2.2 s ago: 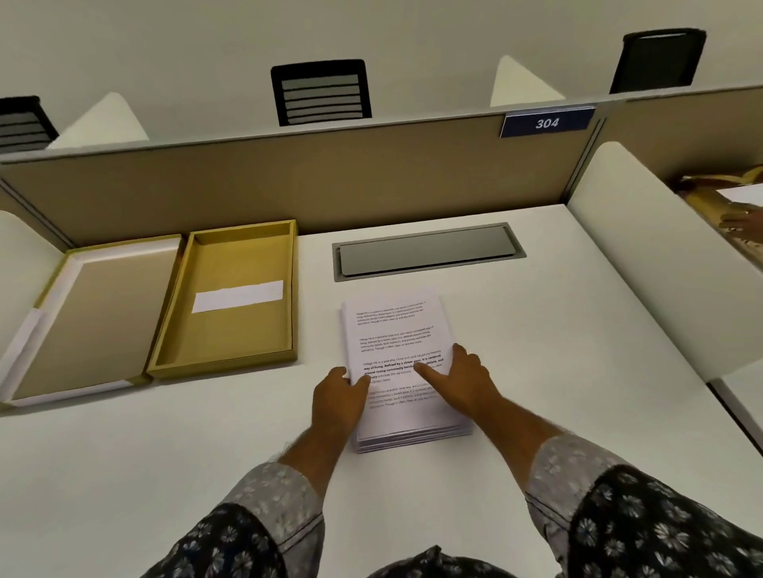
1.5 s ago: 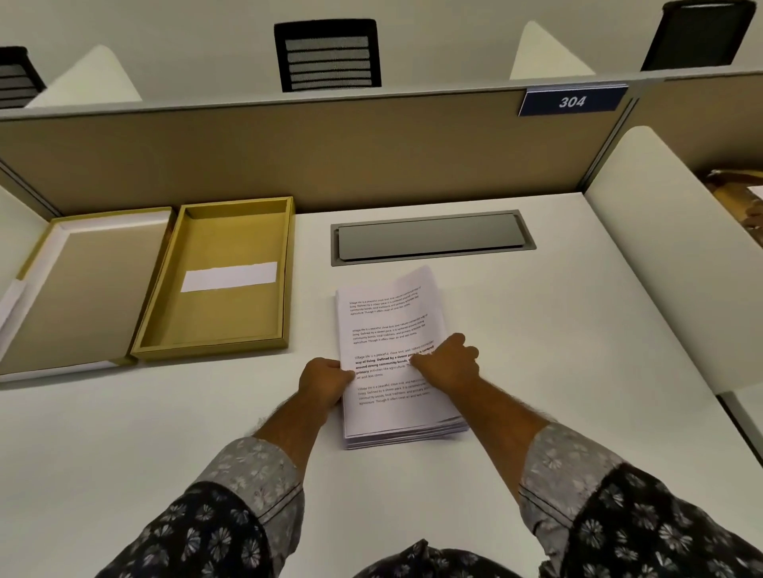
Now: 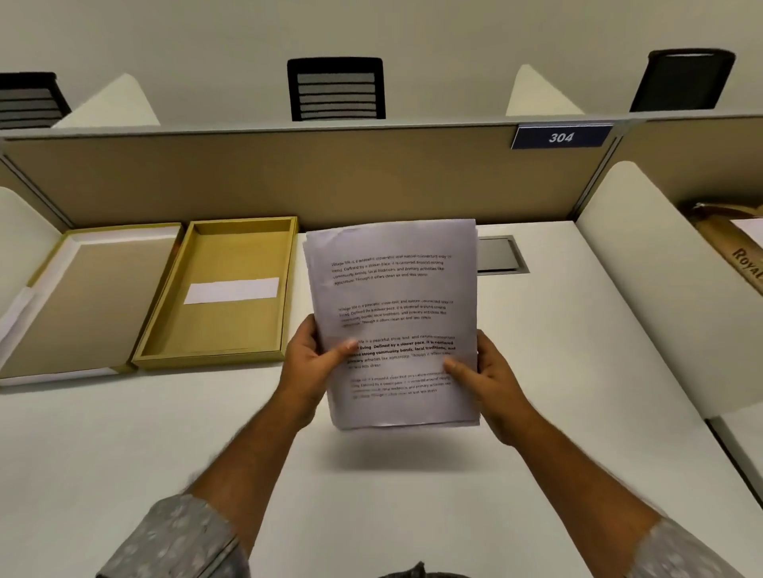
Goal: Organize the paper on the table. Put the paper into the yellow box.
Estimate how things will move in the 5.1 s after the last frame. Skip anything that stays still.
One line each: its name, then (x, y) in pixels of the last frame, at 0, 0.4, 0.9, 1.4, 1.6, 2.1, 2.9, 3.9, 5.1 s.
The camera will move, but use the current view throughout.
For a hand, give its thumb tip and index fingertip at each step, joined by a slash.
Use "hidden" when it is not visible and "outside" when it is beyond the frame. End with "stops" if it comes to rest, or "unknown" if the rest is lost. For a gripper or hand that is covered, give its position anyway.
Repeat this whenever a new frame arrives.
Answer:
stack of printed white paper: (397, 324) (410, 346) (406, 354) (400, 352) (402, 350) (320, 313) (220, 284) stops
left hand: (357, 344)/(343, 318) (365, 364)/(357, 333) (370, 390)/(362, 365) (368, 401)/(364, 383) (368, 401)/(365, 385) (281, 374)/(279, 355) (184, 320)/(182, 319) (190, 319)/(184, 310) (198, 333)/(201, 311)
right hand: (445, 360)/(446, 335) (450, 379)/(447, 355) (448, 378)/(443, 353) (447, 378)/(440, 360) (445, 380)/(438, 363) (358, 365)/(359, 341) (246, 309)/(259, 301) (238, 313)/(261, 286) (242, 336)/(254, 324)

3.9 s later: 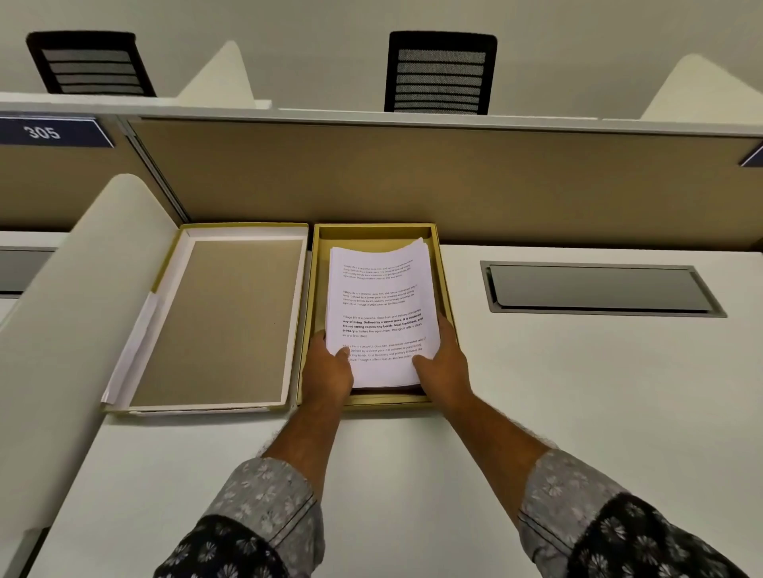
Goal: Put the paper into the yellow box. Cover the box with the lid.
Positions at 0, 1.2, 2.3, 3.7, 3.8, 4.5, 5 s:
yellow box lid with white label: (221, 316) (221, 316) (221, 316) (243, 276) (275, 268) (373, 261) (368, 301)
left hand: (345, 348)/(332, 335) (361, 369)/(359, 341) (164, 419)/(141, 426) (240, 336)/(165, 300) (302, 329)/(227, 288) (273, 388)/(291, 391) (287, 360)/(287, 359)
right hand: (409, 350)/(431, 317) (420, 380)/(426, 364) (295, 433)/(301, 397) (293, 351)/(319, 329) (312, 304)/(314, 309) (464, 338)/(442, 328) (468, 363)/(449, 363)

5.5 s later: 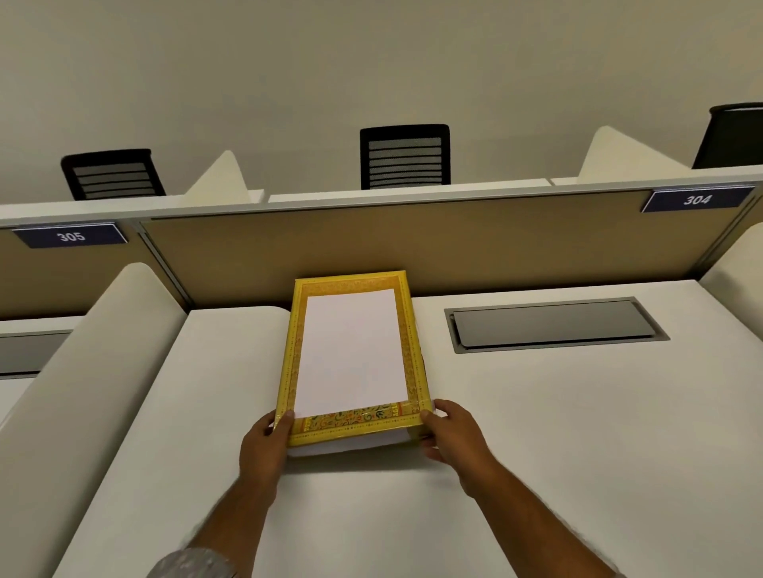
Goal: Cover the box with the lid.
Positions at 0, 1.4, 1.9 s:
left hand: (288, 411)/(285, 411) (336, 366)/(310, 343) (335, 381)/(313, 354)
right hand: (426, 411)/(428, 403) (380, 357)/(403, 330) (388, 387)/(407, 346)

